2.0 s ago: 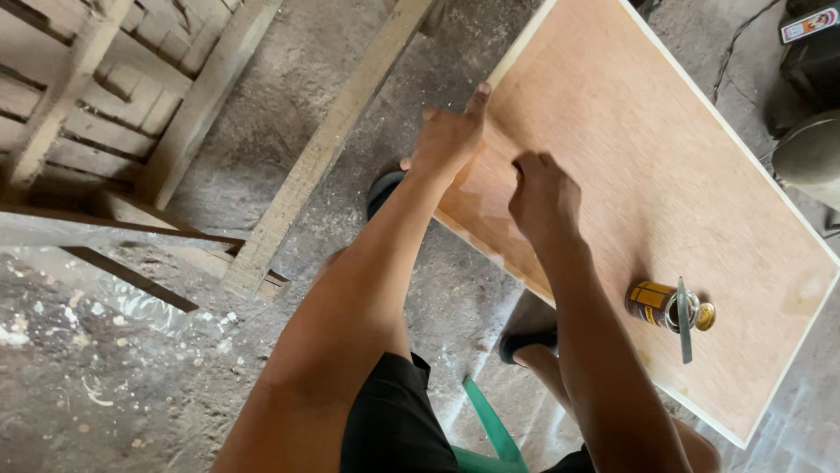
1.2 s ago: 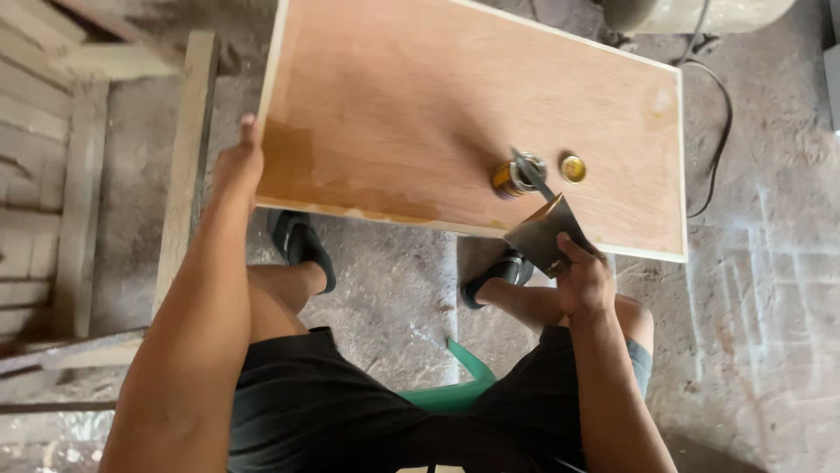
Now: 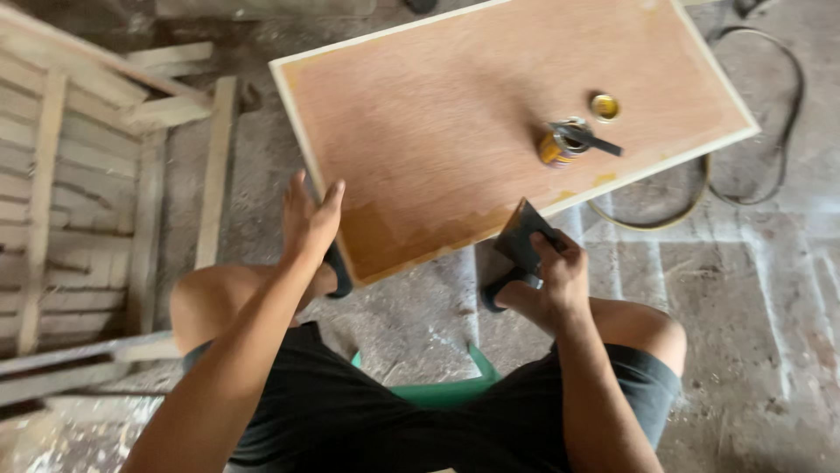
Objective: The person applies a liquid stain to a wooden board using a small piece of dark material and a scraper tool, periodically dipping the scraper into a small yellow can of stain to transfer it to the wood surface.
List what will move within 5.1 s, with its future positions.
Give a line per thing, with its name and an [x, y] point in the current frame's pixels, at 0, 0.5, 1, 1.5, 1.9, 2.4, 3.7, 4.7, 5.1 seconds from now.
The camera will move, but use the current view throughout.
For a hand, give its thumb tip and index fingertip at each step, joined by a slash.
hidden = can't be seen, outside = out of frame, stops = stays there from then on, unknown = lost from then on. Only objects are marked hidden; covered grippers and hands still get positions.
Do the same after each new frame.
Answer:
square dark metal scraper: [524, 236] [396, 226] [361, 217] [344, 187] [365, 191] [359, 233] [406, 193] [397, 246] [386, 229]
plywood board with pale trim: [499, 125] [473, 107] stops
left hand: [340, 183]/[298, 169] [311, 150]/[335, 179] [297, 131]/[306, 170] [307, 131]/[311, 171] [290, 131]/[306, 161] [289, 129]/[302, 149] [332, 147]/[310, 168] [334, 153]/[313, 175] [334, 144]/[309, 162]
right hand: [534, 239]/[530, 242] [407, 237]/[398, 223] [370, 240]/[352, 219] [365, 192]/[337, 184] [380, 199]/[362, 195] [371, 228]/[355, 234] [421, 199]/[397, 194] [401, 248]/[383, 233] [408, 234]/[380, 232]

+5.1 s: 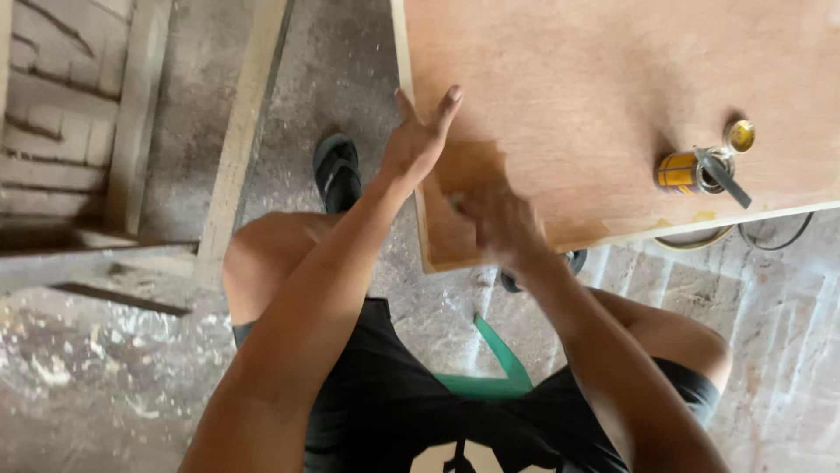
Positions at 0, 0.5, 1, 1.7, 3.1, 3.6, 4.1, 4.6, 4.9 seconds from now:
square dark metal scraper: [462, 204] [579, 225] [580, 153] [468, 47] [510, 98] [395, 13] [436, 48] stops
narrow knife with dark handle: [723, 179] [723, 179] [715, 177] hidden [531, 170] [492, 210] [462, 241] [455, 196] [468, 195]
left hand: [454, 97]/[390, 99] [549, 167]/[552, 109] [561, 147]/[553, 161] [454, 75]/[450, 78] [491, 112]/[495, 117] [384, 48]/[383, 59] [423, 90]/[418, 90] [429, 86]/[421, 90] [426, 81]/[420, 87]
right hand: [487, 217]/[455, 205] [568, 278]/[591, 238] [724, 183]/[736, 173] [736, 196]/[729, 185] [551, 194]/[548, 175] [475, 265]/[458, 257] [477, 254]/[470, 244] [470, 217]/[458, 197] [487, 216]/[471, 197]

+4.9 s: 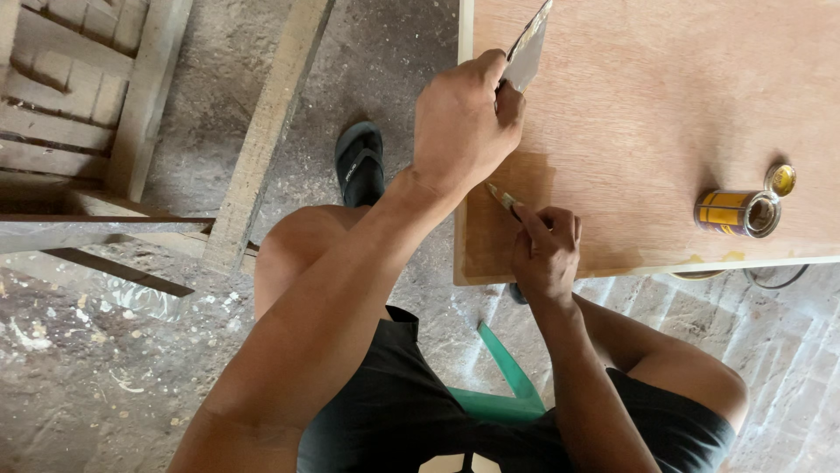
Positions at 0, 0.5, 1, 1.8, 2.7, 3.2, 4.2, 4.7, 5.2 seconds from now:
square dark metal scraper: [528, 50] [496, 46] [504, 38] [507, 34] [506, 29] [513, 26] [715, 161] [697, 161] [700, 169]
narrow knife with dark handle: [508, 202] [497, 198] [488, 173] [500, 186] [497, 184] [492, 210] [745, 210] [728, 237] [739, 210]
left hand: [508, 84]/[502, 89] [475, 57]/[483, 61] [483, 45]/[492, 46] [481, 31]/[493, 36] [482, 26]/[493, 33] [491, 34]/[495, 34] [701, 170]/[696, 169] [690, 158]/[684, 162] [691, 161]/[687, 162]
right hand: [529, 227]/[518, 206] [518, 223]/[505, 202] [513, 199]/[499, 175] [522, 195]/[505, 187] [519, 207]/[508, 186] [514, 220]/[502, 209] [741, 224]/[739, 206] [723, 254]/[734, 240] [730, 229]/[743, 216]

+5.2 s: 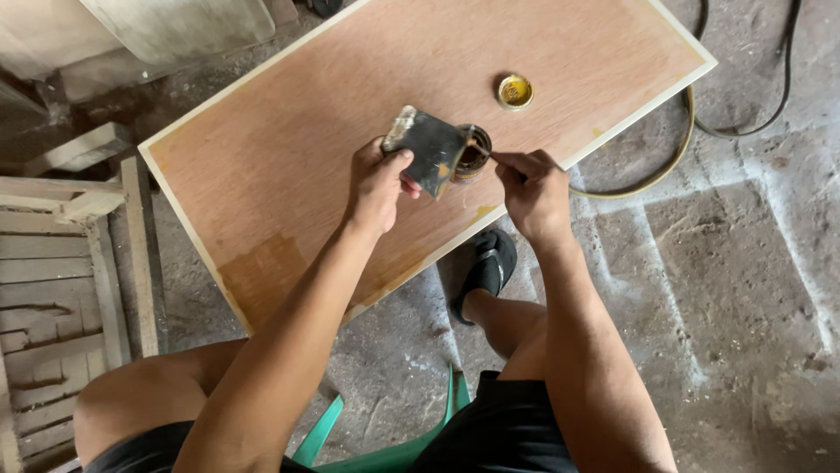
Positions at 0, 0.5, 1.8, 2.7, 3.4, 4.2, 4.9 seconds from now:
square dark metal scraper: [427, 150] [352, 174] [330, 168] [357, 179] [375, 188] stops
narrow knife with dark handle: [488, 152] [511, 161] [513, 200] [496, 182] [521, 182] [451, 234] [495, 202]
left hand: [408, 152]/[411, 153] [333, 184]/[333, 188] [312, 179]/[324, 178] [344, 186]/[355, 193] [362, 199]/[373, 204] [358, 198]/[367, 198] [357, 197]/[367, 198]
right hand: [499, 171]/[496, 155] [529, 158]/[536, 167] [525, 216]/[512, 205] [500, 181]/[503, 179] [553, 180]/[547, 184] [468, 255]/[459, 241] [491, 183]/[496, 183]

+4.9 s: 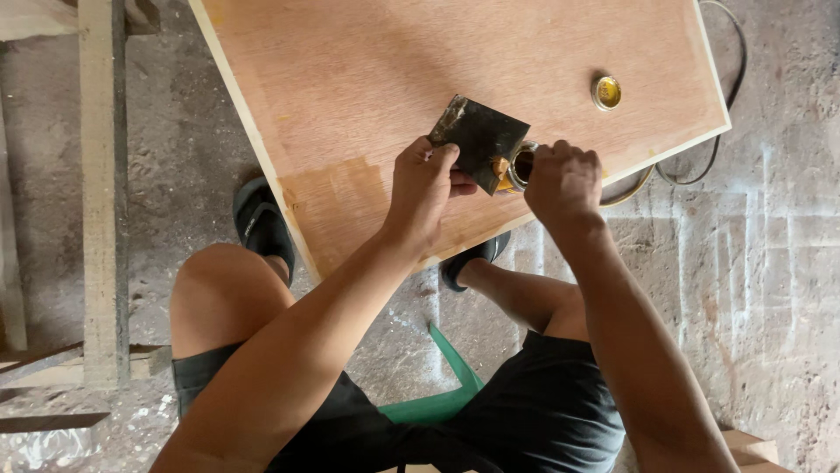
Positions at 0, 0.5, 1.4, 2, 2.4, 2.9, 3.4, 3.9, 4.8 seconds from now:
square dark metal scraper: [480, 142] [483, 150] [452, 94] [328, 154] [300, 81] [323, 168] [287, 127] [319, 76] [283, 117]
narrow knife with dark handle: [559, 186] [578, 174] [544, 163] [542, 171] stops
left hand: [454, 144]/[463, 149] [461, 152]/[468, 159] [417, 99]/[424, 102] [307, 125]/[311, 126] [238, 84]/[291, 117] [191, 67]/[258, 92] [201, 74]/[271, 84] [230, 67]/[280, 98] [205, 61]/[262, 102]
right hand: [550, 167]/[551, 169] [614, 185]/[609, 185] [554, 184]/[556, 168] [345, 148]/[345, 121] [318, 91]/[298, 49] [325, 169]/[312, 165] [290, 126]/[276, 124] [335, 75]/[319, 73] [300, 116]/[278, 115]

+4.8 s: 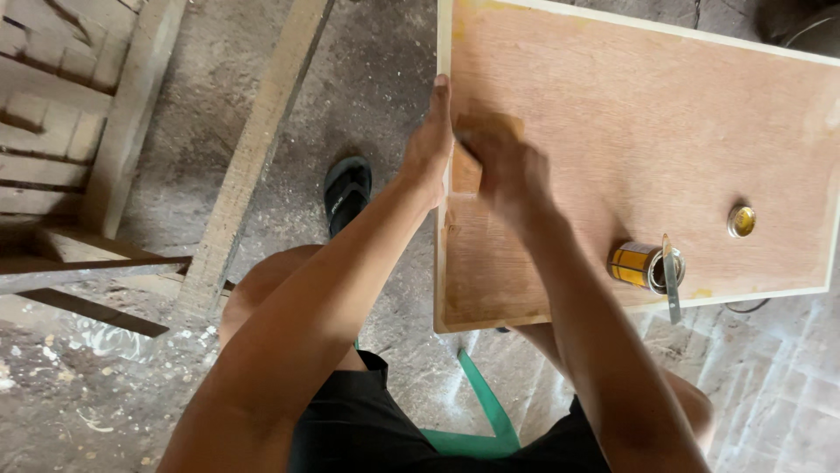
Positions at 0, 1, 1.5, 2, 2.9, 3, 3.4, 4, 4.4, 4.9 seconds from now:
square dark metal scraper: [469, 146] [477, 149] [470, 56] [472, 222] [499, 160] [498, 130] [471, 114] [458, 92] [456, 183] [453, 97]
left hand: [443, 79]/[441, 118] [403, 87]/[455, 118] [406, 96]/[424, 126] [411, 87]/[425, 108] [397, 66]/[402, 97] [402, 65]/[410, 98] [403, 65]/[429, 107] [386, 63]/[396, 84] [377, 54]/[393, 75] [398, 59]/[411, 77]
right hand: [487, 152]/[463, 141] [465, 151]/[464, 131] [492, 64]/[463, 49] [496, 217]/[460, 209] [514, 190]/[480, 182] [531, 166]/[492, 148] [500, 143]/[456, 134] [479, 105]/[452, 90] [455, 204]/[428, 190] [468, 106]/[446, 95]

